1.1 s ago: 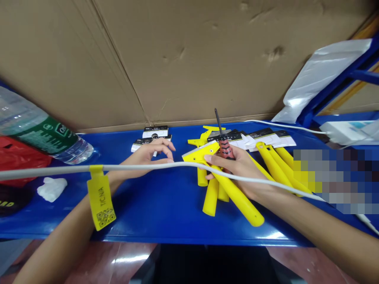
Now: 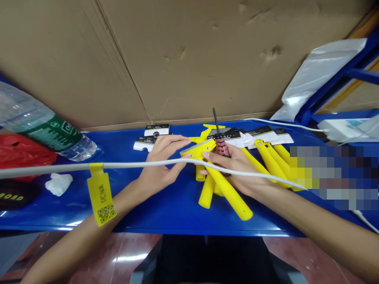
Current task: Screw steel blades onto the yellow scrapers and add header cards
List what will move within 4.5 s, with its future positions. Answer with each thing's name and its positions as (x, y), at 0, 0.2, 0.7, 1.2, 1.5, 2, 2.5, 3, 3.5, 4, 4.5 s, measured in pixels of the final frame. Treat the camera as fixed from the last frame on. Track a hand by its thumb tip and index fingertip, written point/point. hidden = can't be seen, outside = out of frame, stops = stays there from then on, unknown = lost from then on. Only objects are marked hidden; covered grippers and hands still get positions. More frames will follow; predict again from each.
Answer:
yellow scraper with steel blade: (218, 175) (224, 167) (219, 144) (188, 143) (138, 127) (137, 140) (146, 145) (145, 145) (143, 143) (158, 150) (162, 156)
red and black screwdriver: (221, 145) (236, 137) (254, 130) (247, 128) (215, 135) (199, 145) (194, 152) (195, 152) (217, 131) (218, 136) (215, 141)
left hand: (189, 156)/(194, 145) (212, 165)/(210, 143) (219, 153)/(227, 128) (199, 141)/(197, 120) (146, 124)/(142, 109) (142, 140)/(137, 124) (151, 144)/(148, 128) (151, 144)/(146, 129) (149, 139)/(145, 125) (165, 142)/(163, 132) (171, 146)/(169, 137)
right hand: (199, 154)/(204, 151) (212, 141)/(217, 142) (229, 137)/(235, 137) (230, 130)/(226, 128) (209, 139)/(215, 140) (188, 150)/(194, 146) (190, 155)/(192, 149) (189, 155)/(193, 149) (212, 130)/(218, 126) (213, 132)/(220, 129) (209, 139)/(216, 135)

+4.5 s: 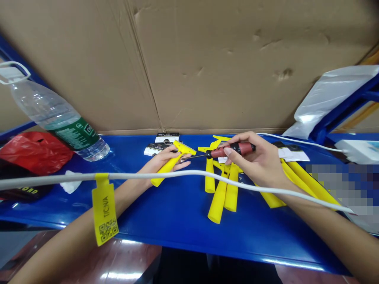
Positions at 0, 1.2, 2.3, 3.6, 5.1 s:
yellow scraper with steel blade: (172, 163) (173, 162) (172, 162) (173, 165) (178, 173)
red and black screwdriver: (228, 151) (240, 141) (242, 141) (239, 144) (236, 141)
left hand: (181, 153)/(180, 145) (183, 156)/(183, 145) (181, 153)/(179, 141) (184, 156)/(182, 146) (193, 163)/(185, 155)
right hand: (222, 148)/(229, 145) (235, 138)/(243, 136) (237, 142)/(244, 135) (235, 145)/(240, 139) (231, 155)/(241, 126)

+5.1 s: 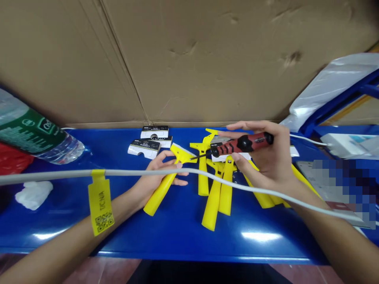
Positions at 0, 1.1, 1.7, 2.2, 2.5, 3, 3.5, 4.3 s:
red and black screwdriver: (237, 146) (232, 153) (235, 154) (235, 153) (235, 153) (234, 153) (233, 151) (234, 154)
left hand: (185, 165)/(176, 155) (178, 160)/(172, 152) stops
right hand: (229, 159)/(246, 129) (220, 158)/(239, 143) (222, 165)/(241, 132) (224, 165)/(240, 129) (221, 167)/(241, 127) (222, 169)/(238, 131) (222, 164)/(240, 134) (223, 169)/(241, 137)

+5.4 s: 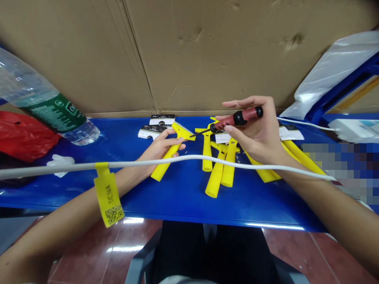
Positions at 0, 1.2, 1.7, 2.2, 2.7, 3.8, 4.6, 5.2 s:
yellow scraper with steel blade: (172, 151) (171, 151) (171, 150) (171, 148) (168, 143) (172, 153) (174, 157) (174, 157)
red and black screwdriver: (233, 120) (231, 122) (230, 122) (232, 120) (228, 125) (256, 104) (239, 116) (241, 115)
left hand: (184, 140)/(176, 132) (184, 140)/(177, 131) (184, 140)/(178, 131) (182, 138)/(175, 130) (179, 133)/(171, 126) (185, 141)/(183, 137) (190, 148)/(188, 144) (189, 147)/(189, 144)
right hand: (224, 133)/(239, 109) (223, 134)/(237, 115) (222, 133)/(238, 115) (222, 132)/(240, 114) (220, 131)/(234, 112) (252, 102)/(271, 92) (230, 118)/(249, 104) (232, 118)/(253, 103)

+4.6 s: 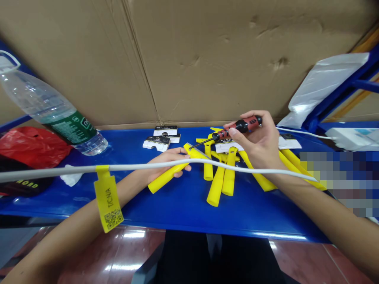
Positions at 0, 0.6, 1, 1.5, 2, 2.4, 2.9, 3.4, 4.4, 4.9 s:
red and black screwdriver: (235, 129) (236, 128) (236, 129) (235, 129) (237, 128) (236, 128) (236, 129) (232, 138) (189, 105) (182, 103)
left hand: (191, 158)/(190, 154) (190, 157)/(191, 154) (189, 156)/(190, 154) (190, 157)/(189, 155) (189, 156)/(189, 155) (190, 156)/(189, 154) (190, 156)/(189, 155) (190, 156)/(186, 155) (190, 153)/(183, 149) (188, 150)/(181, 146)
right hand: (226, 131)/(243, 119) (228, 131)/(246, 118) (228, 131)/(246, 119) (227, 132)/(244, 119) (229, 130)/(246, 118) (228, 132)/(246, 118) (227, 133)/(245, 119) (222, 148)/(237, 128) (178, 119)/(176, 95) (177, 117)/(175, 105)

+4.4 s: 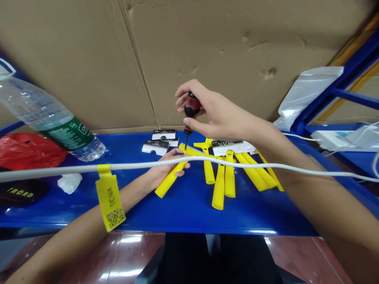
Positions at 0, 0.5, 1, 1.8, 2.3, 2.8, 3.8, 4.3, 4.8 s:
red and black screwdriver: (190, 114) (184, 113) (191, 112) (187, 114) (184, 111) (188, 110) (186, 113) (185, 111) (183, 110)
left hand: (189, 156)/(182, 153) (188, 154)/(180, 150) (186, 151)/(177, 149) stops
right hand: (180, 127)/(178, 104) (179, 125)/(178, 114) (188, 122)/(182, 116) (185, 125)/(176, 110) (181, 126)/(180, 112) (181, 125)/(184, 107) (184, 125)/(177, 108) (181, 127)/(177, 111) (180, 126)/(174, 109)

